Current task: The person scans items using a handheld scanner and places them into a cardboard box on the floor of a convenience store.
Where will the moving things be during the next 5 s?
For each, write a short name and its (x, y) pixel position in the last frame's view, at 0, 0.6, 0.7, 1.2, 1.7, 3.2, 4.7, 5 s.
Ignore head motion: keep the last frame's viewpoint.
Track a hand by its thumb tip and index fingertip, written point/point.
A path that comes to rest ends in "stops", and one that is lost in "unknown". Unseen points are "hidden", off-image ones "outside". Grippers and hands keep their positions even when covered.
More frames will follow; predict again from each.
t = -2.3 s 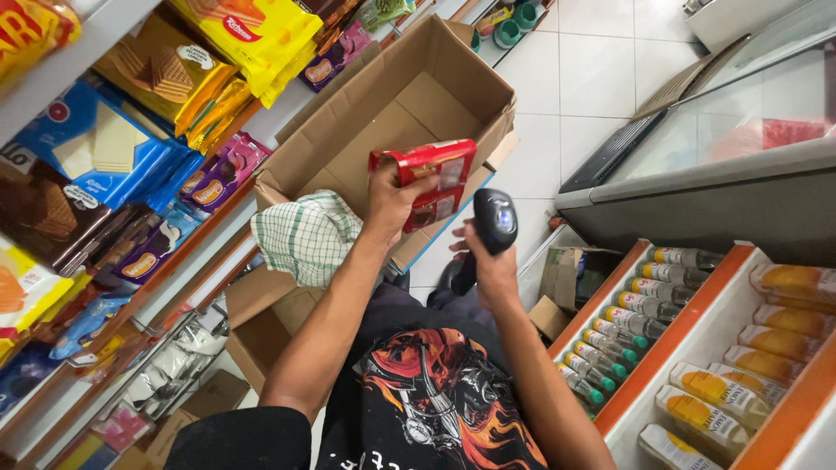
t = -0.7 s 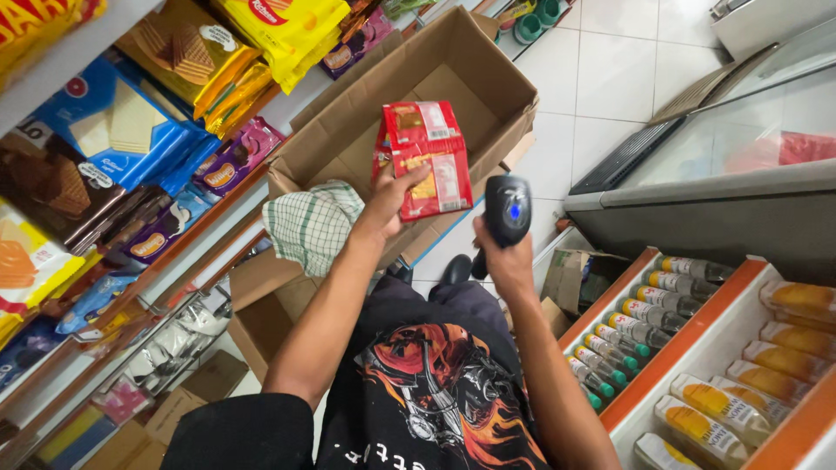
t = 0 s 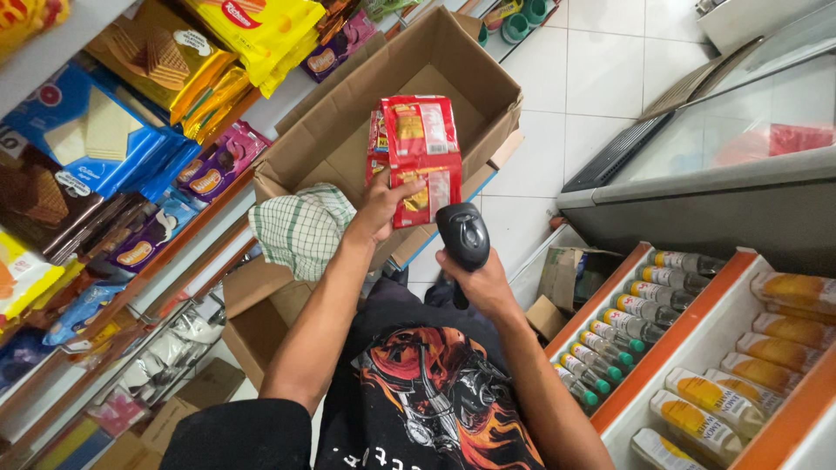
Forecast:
red sachet strip: (419, 158) (429, 161) (429, 159) (439, 182) (428, 191) (437, 207) (437, 207) (434, 197)
black handheld barcode scanner: (462, 238) (473, 213) (473, 211) (502, 198) (486, 207) (502, 197) (495, 193) (491, 193)
left hand: (420, 184)/(420, 163) (431, 191)/(432, 170) (430, 191)/(431, 168) (431, 217)/(436, 196) (421, 182)/(421, 165) (435, 255)/(406, 171) (434, 209)/(411, 163) (428, 198)/(413, 163)
right hand: (438, 257)/(445, 261) (443, 233)/(450, 231) (446, 232)/(450, 229) (466, 215)/(473, 209) (454, 225)/(462, 224) (470, 223)/(479, 208) (462, 216)/(465, 204) (460, 208)/(466, 203)

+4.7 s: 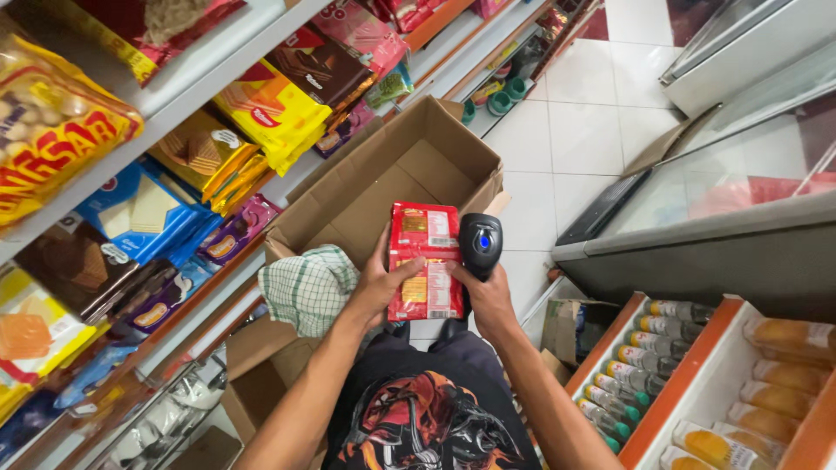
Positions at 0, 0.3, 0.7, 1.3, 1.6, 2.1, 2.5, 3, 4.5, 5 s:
red sachet strip: (426, 260) (424, 251) (427, 241) (408, 226) (408, 227) (412, 244) (414, 242) (463, 250) (481, 292) (498, 273)
black handheld barcode scanner: (479, 244) (476, 244) (493, 254) (450, 314) (444, 315) (445, 297) (448, 296) (512, 275) (518, 282) (562, 292)
left hand: (422, 262)/(400, 221) (417, 252)/(402, 220) (420, 251)/(411, 224) (405, 236)/(391, 207) (404, 239)/(390, 209) (410, 269)/(391, 229) (411, 269)/(391, 227) (445, 297)/(433, 246) (458, 313)/(455, 300) (438, 273)/(447, 234)
right hand: (449, 268)/(453, 256) (448, 259)/(454, 254) (464, 264)/(467, 262) (427, 334)/(434, 341) (422, 337)/(430, 341) (420, 320)/(428, 322) (426, 319)/(434, 318) (474, 288)/(481, 280) (535, 283)/(500, 274) (520, 306)/(536, 278)

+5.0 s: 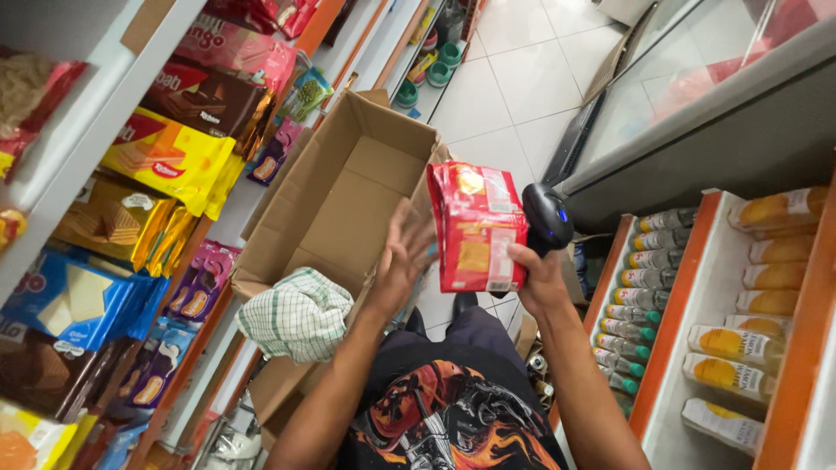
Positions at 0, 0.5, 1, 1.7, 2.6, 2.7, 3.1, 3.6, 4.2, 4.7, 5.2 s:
red sachet strip: (477, 226) (540, 225) (699, 162) (761, 123) outside outside outside outside outside outside hidden
black handheld barcode scanner: (546, 218) (592, 241) (673, 264) (650, 246) outside outside outside outside outside (808, 310) (475, 153)
left hand: (414, 252)/(409, 209) (517, 253)/(516, 208) (643, 178)/(650, 142) (701, 141)/(709, 110) (761, 216)/(781, 190) (778, 243)/(817, 209) (832, 285)/(835, 276) outside outside (783, 234)/(771, 248) (410, 189)/(386, 170)
right hand: (510, 250)/(516, 214) (553, 249)/(557, 242) (629, 268)/(628, 272) (621, 247)/(635, 247) (806, 257)/outside outside outside outside outside (776, 283)/(777, 286) (456, 173)/(463, 168)

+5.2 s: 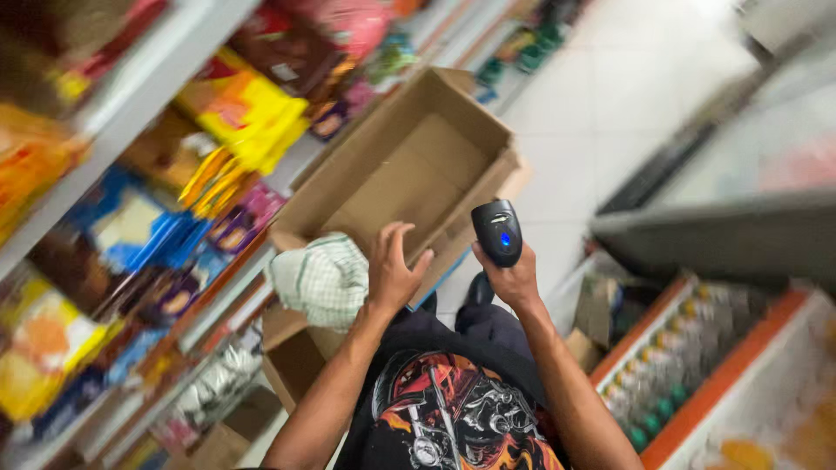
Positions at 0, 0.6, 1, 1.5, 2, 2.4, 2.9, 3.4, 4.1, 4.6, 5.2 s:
black handheld barcode scanner: (498, 234) (400, 250) (383, 259) (375, 259) (364, 251) (318, 226) (332, 380) (338, 458) outside outside outside
green and white checked cloth: (320, 279) (320, 279) (320, 279) (318, 265) (297, 263) (284, 290) (368, 364) (389, 430) outside outside outside
left hand: (428, 252)/(409, 229) (374, 289)/(378, 273) (355, 284)/(349, 275) (311, 289)/(294, 285) (292, 286)/(273, 280) (270, 337)/(260, 335) (336, 411)/(328, 408) outside outside outside outside
right hand: (475, 248)/(482, 244) (410, 257)/(404, 242) (391, 266)/(389, 257) (384, 259)/(382, 250) (374, 252)/(371, 246) (332, 236)/(333, 226) (354, 384)/(335, 382) (365, 465)/(356, 453) outside outside outside

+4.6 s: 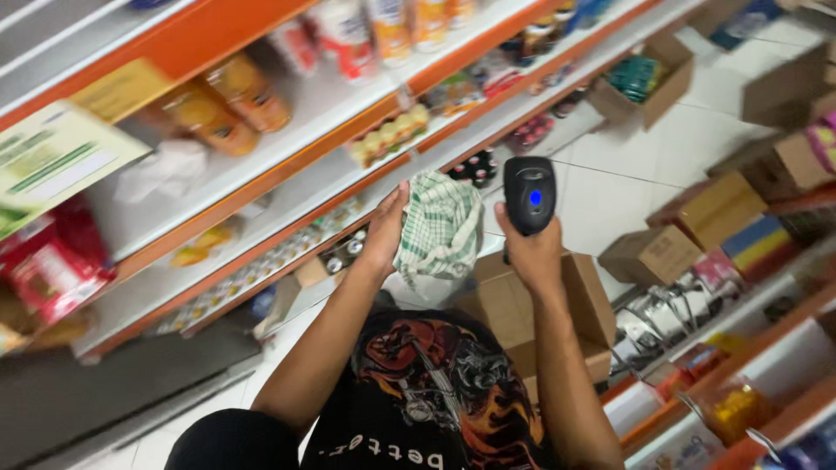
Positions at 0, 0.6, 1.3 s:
black handheld barcode scanner: (529, 195) (397, 167) (150, 290)
green and white checked cloth: (439, 227) (414, 245) (178, 329)
left hand: (402, 184)/(427, 185) (405, 216)/(382, 172) (196, 327)/(113, 302)
right hand: (498, 211)/(506, 227) (399, 189)/(394, 143) (138, 237)/(133, 212)

